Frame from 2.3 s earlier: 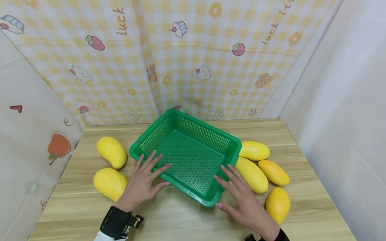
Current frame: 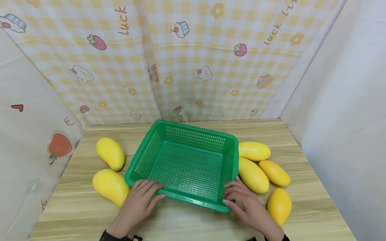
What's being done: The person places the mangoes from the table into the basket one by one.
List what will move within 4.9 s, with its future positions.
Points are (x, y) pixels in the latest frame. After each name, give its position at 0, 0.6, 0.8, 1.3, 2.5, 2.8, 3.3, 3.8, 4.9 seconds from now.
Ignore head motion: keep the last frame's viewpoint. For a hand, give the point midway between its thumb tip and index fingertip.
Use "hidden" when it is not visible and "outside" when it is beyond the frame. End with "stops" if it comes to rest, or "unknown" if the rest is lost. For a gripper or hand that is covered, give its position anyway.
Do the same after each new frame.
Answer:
green plastic basket: (185, 167) (185, 169) (185, 170) (187, 172) (188, 180) stops
left hand: (162, 193) (164, 199) (165, 202) (168, 207) (171, 218) (167, 214) (117, 184) (114, 190) (113, 182)
right hand: (223, 204) (227, 203) (228, 202) (232, 202) (236, 205) (237, 192) (241, 183) stops

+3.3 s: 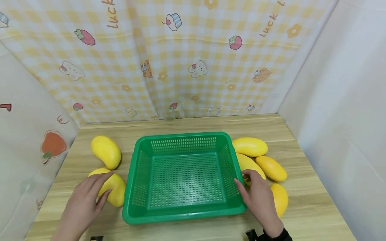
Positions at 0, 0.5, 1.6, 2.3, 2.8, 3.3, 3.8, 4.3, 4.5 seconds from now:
large yellow mango: (109, 186) (109, 185) (110, 179) (113, 157) (148, 154) (166, 157) stops
left hand: (110, 184) (109, 189) (108, 181) (110, 157) (146, 154) (167, 157) (170, 161) stops

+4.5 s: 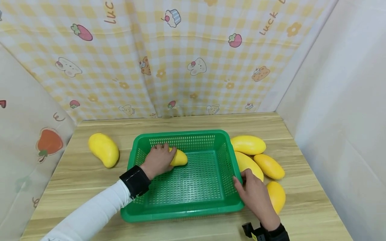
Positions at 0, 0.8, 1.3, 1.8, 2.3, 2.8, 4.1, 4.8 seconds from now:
large yellow mango: (104, 149) (104, 149) (104, 149) (104, 149) (105, 150) (105, 148) (103, 140) (113, 125)
left hand: (170, 159) (170, 157) (129, 127) (102, 132) (97, 137) (99, 138) (99, 134) (108, 121)

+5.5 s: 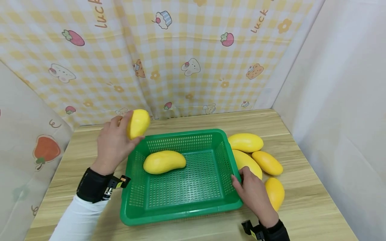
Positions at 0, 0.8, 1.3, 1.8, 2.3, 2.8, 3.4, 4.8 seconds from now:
large yellow mango: (134, 127) (172, 132) (187, 140) (199, 149) (202, 154) (202, 157) (200, 157) (198, 160)
left hand: (133, 126) (175, 131) (190, 140) (204, 148) (208, 153) (208, 157) (208, 158) (202, 149)

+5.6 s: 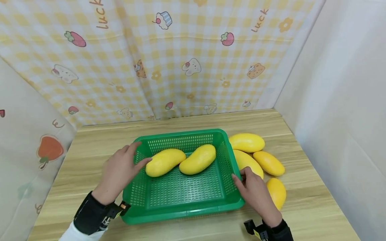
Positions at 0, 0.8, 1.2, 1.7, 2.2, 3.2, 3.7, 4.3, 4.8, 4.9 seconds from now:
small orange-yellow mango: (276, 193) (276, 193) (276, 193) (276, 193) (276, 193) (272, 196) (269, 194) stops
left hand: (143, 152) (128, 179) stops
right hand: (235, 177) (234, 177) (234, 178) (244, 176) (262, 180) (278, 193) (275, 197) (272, 199) (267, 199) (267, 199)

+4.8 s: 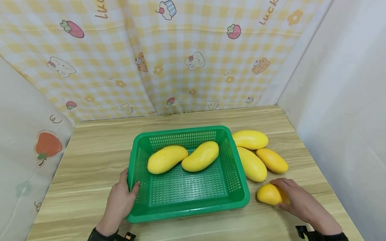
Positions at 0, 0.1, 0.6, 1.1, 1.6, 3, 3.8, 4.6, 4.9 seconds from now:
small orange-yellow mango: (273, 194) (273, 194) (270, 196) (272, 186) (266, 178) (207, 175) (206, 180) stops
right hand: (272, 197) (271, 197) (270, 199) (272, 188) (266, 180) (206, 175) (204, 179) (203, 175) (203, 175)

